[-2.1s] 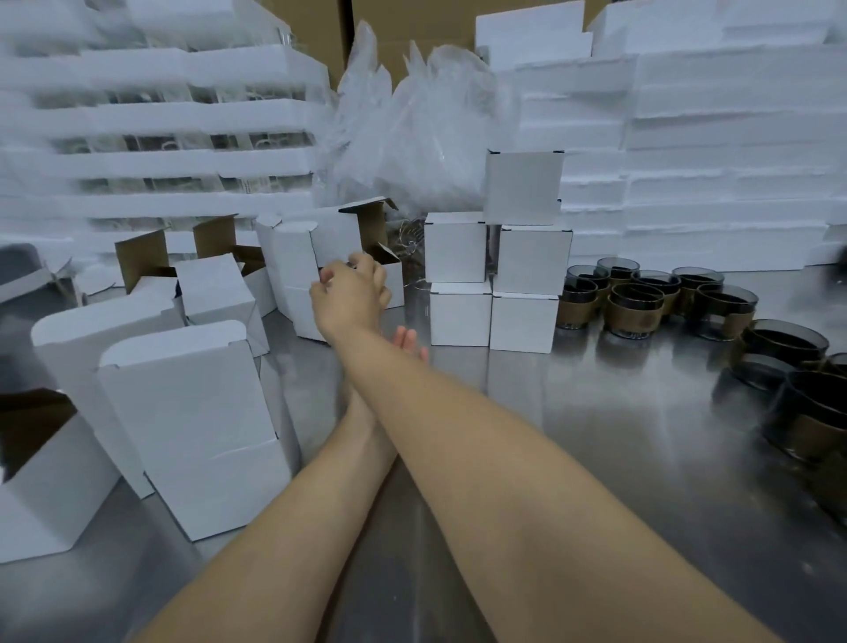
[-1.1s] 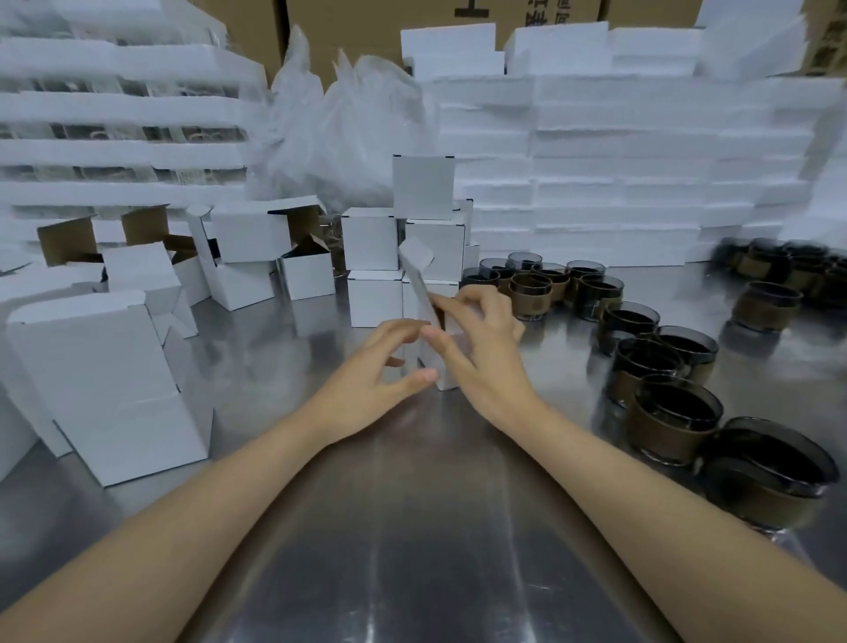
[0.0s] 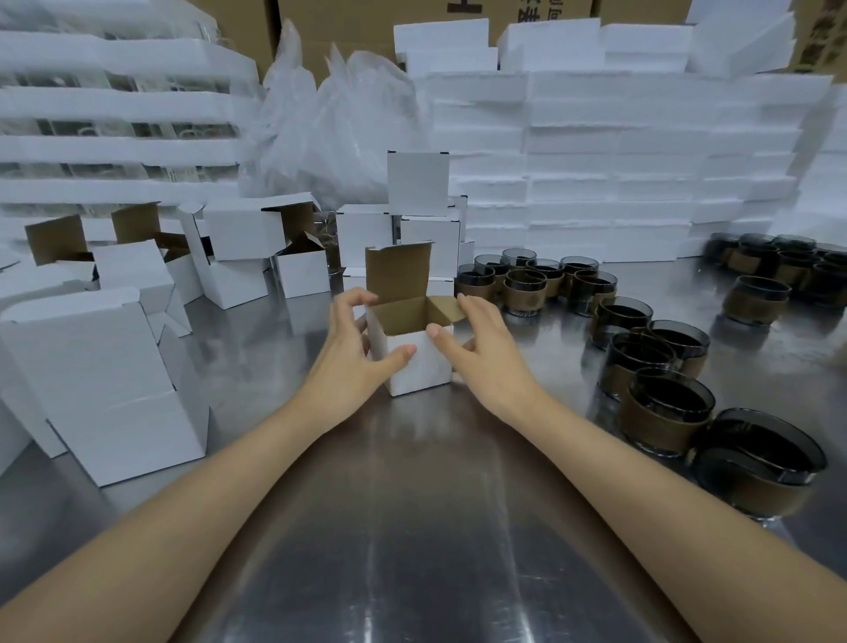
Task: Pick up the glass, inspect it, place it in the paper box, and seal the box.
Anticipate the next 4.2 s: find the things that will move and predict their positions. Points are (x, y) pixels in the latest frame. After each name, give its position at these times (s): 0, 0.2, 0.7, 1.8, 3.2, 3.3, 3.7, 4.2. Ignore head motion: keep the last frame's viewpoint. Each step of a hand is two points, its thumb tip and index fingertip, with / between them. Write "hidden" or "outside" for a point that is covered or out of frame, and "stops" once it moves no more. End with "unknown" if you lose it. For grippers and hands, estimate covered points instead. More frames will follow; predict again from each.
small white paper box: (414, 345) (412, 339) (408, 332) (398, 331) (389, 286) stops
smoked glass with brown sleeve: (524, 292) (524, 292) (523, 289) (461, 339) (406, 334) (413, 325) (421, 326) (422, 327)
left hand: (420, 342)/(388, 298) (403, 334)/(375, 326) (395, 340)/(365, 340) (383, 349)/(385, 294) (425, 362)/(413, 285) (426, 355)/(407, 290) (425, 359)/(404, 303) (425, 357)/(410, 274)
right hand: (430, 326)/(453, 293) (422, 347)/(432, 303) (514, 318)/(528, 276) (440, 365)/(467, 325) (394, 367)/(410, 284) (401, 362)/(426, 270) (418, 357)/(435, 287) (430, 353)/(436, 295)

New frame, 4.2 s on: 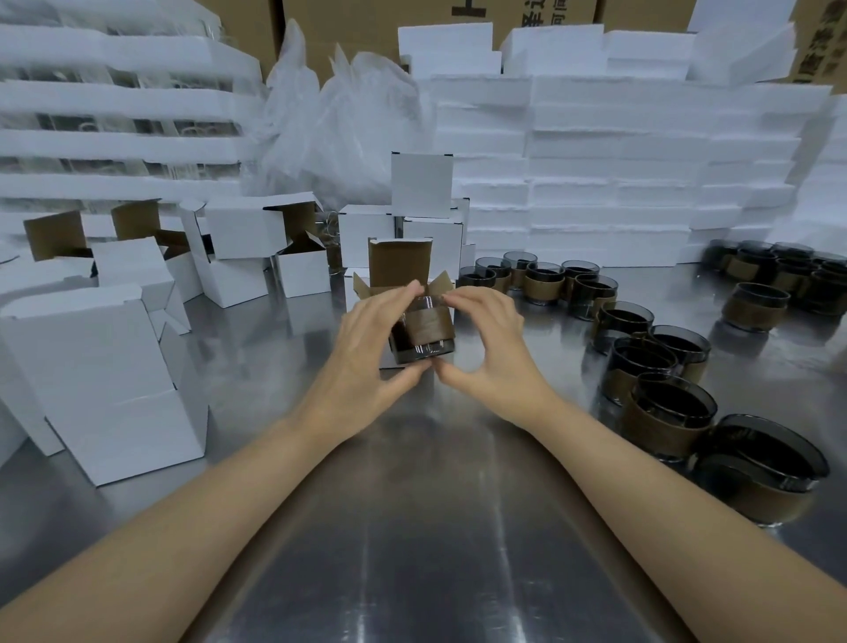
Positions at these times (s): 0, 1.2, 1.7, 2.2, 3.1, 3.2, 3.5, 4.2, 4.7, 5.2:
small white paper box: (397, 285) (397, 285) (397, 285) (397, 285) (397, 285) (397, 285) (397, 285) (397, 285) (429, 361) (432, 361)
smoked glass with brown sleeve: (423, 329) (426, 320) (426, 326) (429, 326) (422, 316) (419, 316) (429, 306) (440, 315) (442, 293) (436, 294)
left hand: (427, 359)/(413, 276) (434, 347)/(408, 275) (428, 360)/(405, 288) (431, 357)/(407, 286) (434, 346)/(406, 273) (431, 345)/(399, 270) (439, 347)/(405, 269) (395, 321)/(400, 279) (415, 348)/(415, 340) (417, 344)/(409, 325)
right hand: (432, 355)/(439, 297) (467, 302)/(446, 280) (457, 315)/(447, 278) (456, 311)/(446, 277) (452, 309)/(446, 275) (435, 323)/(439, 276) (449, 299)/(437, 300) (436, 320)/(454, 273) (427, 315)/(466, 272) (421, 326)/(462, 278)

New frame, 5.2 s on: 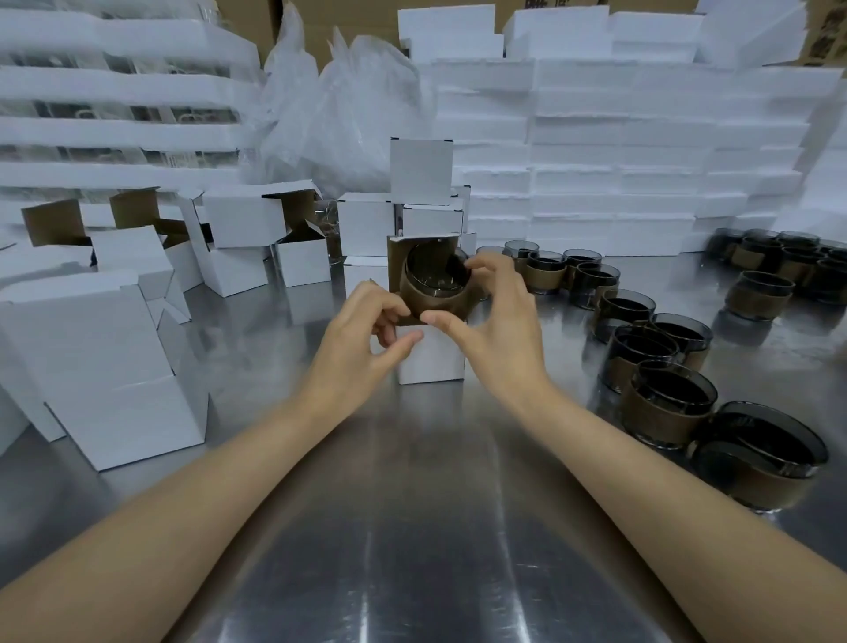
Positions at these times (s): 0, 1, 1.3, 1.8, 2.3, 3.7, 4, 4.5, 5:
small white paper box: (429, 345) (428, 340) (420, 348) (424, 356) (426, 351) (398, 328) (377, 312) (409, 312) (416, 309)
smoked glass with brown sleeve: (435, 281) (423, 313) (419, 319) hidden hidden hidden hidden hidden hidden
left hand: (416, 331)/(408, 313) (383, 307)/(393, 285) (388, 309)/(388, 287) (412, 323)/(424, 328) (423, 326)/(394, 300) (388, 323)/(377, 288) (368, 317)/(346, 283) (386, 340)/(376, 315) (338, 320)/(345, 308)
right hand: (420, 313)/(461, 265) (469, 292)/(460, 272) (457, 300)/(460, 262) (446, 321)/(457, 255) (442, 305)/(431, 293) (441, 351)/(415, 295) (443, 358)/(410, 314) (436, 356)/(429, 290) (397, 357)/(374, 328)

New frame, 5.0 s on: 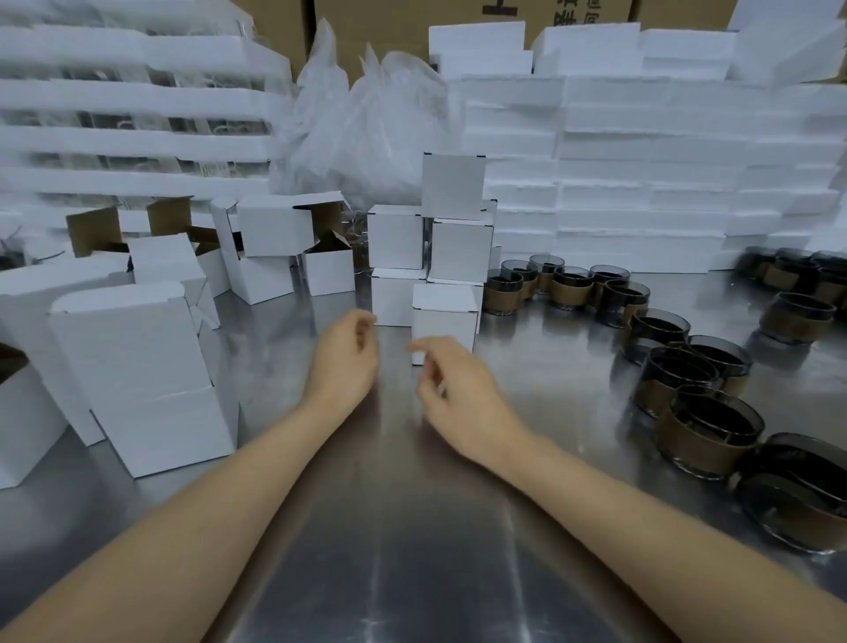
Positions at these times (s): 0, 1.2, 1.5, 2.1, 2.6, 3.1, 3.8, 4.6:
small white paper box: (278, 225) (278, 225) (277, 227) (340, 265) (438, 323) (456, 363) (448, 365) (449, 366)
left hand: (366, 332)/(373, 320) (309, 309)/(312, 300) (311, 306)/(300, 297) unknown
right hand: (427, 373)/(404, 342) (289, 249)/(312, 222) (291, 252)/(298, 219) unknown

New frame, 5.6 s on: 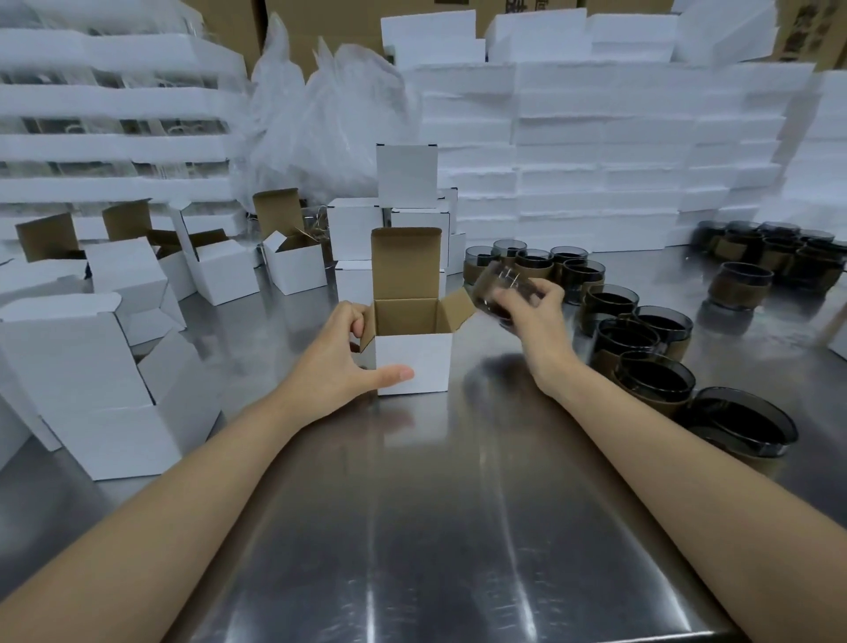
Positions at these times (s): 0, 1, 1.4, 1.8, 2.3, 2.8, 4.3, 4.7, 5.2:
smoked glass with brown sleeve: (504, 293) (428, 302) (417, 301) (417, 306) (417, 301) (418, 303) (414, 294) stops
left hand: (411, 370)/(368, 334) (431, 331)/(395, 251) (418, 332)/(390, 258) (416, 335)/(393, 255) (425, 336)/(388, 260) (420, 335)/(392, 258) (413, 329)/(385, 258) (413, 316)/(390, 260) (411, 327)/(377, 253)
right hand: (494, 288)/(518, 283) (454, 282)/(439, 268) (437, 321)/(445, 248) (432, 339)/(419, 269) (436, 338)/(441, 274) (423, 333)/(432, 259) (433, 328)/(437, 264) (423, 313)/(434, 285) (427, 326)/(430, 263)

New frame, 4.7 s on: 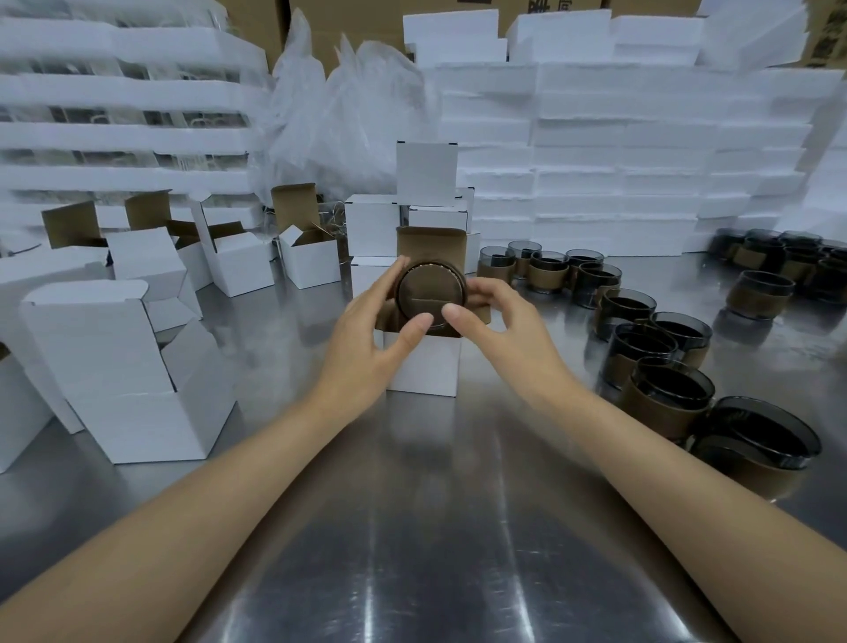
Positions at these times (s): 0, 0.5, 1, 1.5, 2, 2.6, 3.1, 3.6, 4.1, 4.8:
small white paper box: (425, 354) (425, 354) (425, 354) (425, 354) (425, 354) (425, 354) (425, 348) (429, 352) (432, 352) (362, 341)
smoked glass with brown sleeve: (431, 296) (428, 292) (443, 290) (435, 287) (431, 292) (431, 322) (426, 322) hidden hidden hidden
left hand: (431, 313)/(409, 256) (428, 324)/(397, 249) (439, 330)/(410, 248) (430, 323)/(409, 252) (411, 298)/(410, 258) (423, 320)/(419, 317) (362, 289)/(390, 282) (412, 315)/(386, 265) (406, 302)/(428, 305) (350, 322)/(358, 308)
right hand: (441, 311)/(452, 283) (444, 324)/(449, 261) (444, 319)/(476, 261) (452, 318)/(472, 295) (443, 314)/(461, 269) (459, 318)/(449, 310) (467, 306)/(461, 294) (469, 312)/(443, 298) (446, 325)/(433, 310) (438, 353)/(424, 311)

